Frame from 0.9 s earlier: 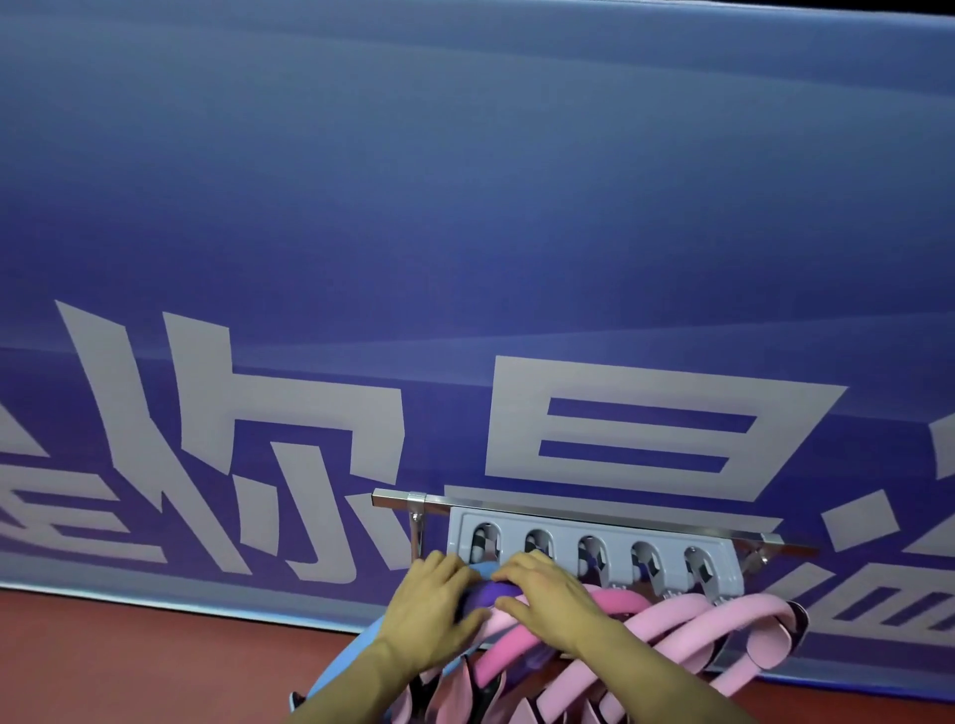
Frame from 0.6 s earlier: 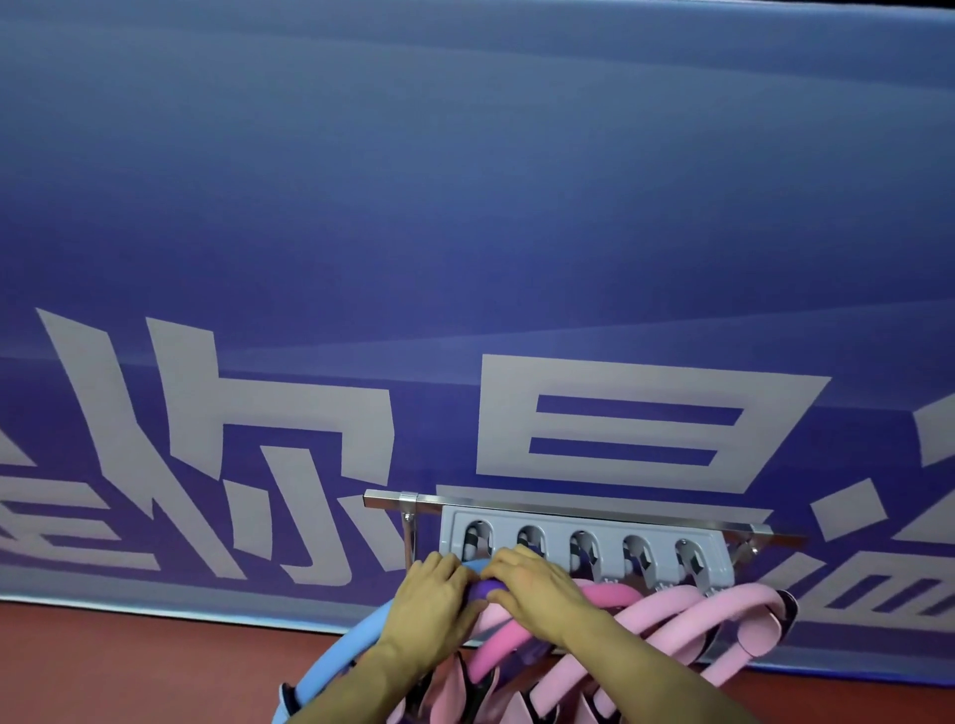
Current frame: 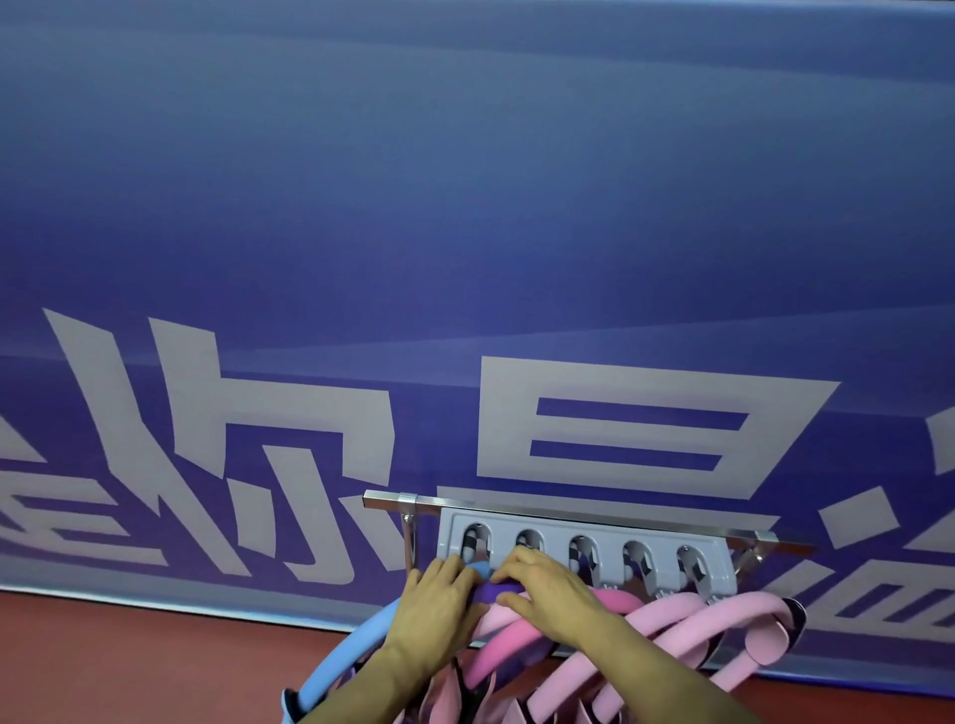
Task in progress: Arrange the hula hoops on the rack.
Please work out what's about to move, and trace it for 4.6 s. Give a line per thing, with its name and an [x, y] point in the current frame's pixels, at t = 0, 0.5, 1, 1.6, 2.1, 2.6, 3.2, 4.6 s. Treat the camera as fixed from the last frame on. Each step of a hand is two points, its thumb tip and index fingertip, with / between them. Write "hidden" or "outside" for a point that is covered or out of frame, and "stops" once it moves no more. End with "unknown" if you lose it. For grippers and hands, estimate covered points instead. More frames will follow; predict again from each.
blue foam hoop: [346, 654] [369, 631] stops
purple foam hoop: [489, 594] [409, 631] stops
light pink foam hoop: [492, 621] [526, 607] [538, 601] [545, 597] [441, 650] [459, 635] stops
hot pink foam hoop: [506, 643] [506, 643] [506, 643] [506, 643] [579, 618] [597, 614] [610, 608] [524, 657]
light pink foam hoop: [634, 624] [634, 624] [634, 624] [634, 624] [634, 624] [634, 624] [691, 655] [751, 630]
light pink foam hoop: [695, 631] [695, 631] [695, 631] [695, 631] [695, 631] [695, 631] [695, 631] [747, 648]
left hand: [480, 616]/[473, 601] [515, 611]/[517, 604] [537, 611]/[520, 589] [545, 602]/[533, 586] [579, 637]/[563, 602] [591, 628]/[572, 606] [582, 625]/[573, 605] [639, 636]/[621, 609]
right hand: [497, 592]/[491, 573] [547, 595]/[534, 587] [567, 593]/[548, 579] [573, 591]/[560, 582] [606, 624]/[592, 594] [616, 613]/[600, 588] [674, 612]/[655, 601] [741, 626]/[723, 604]

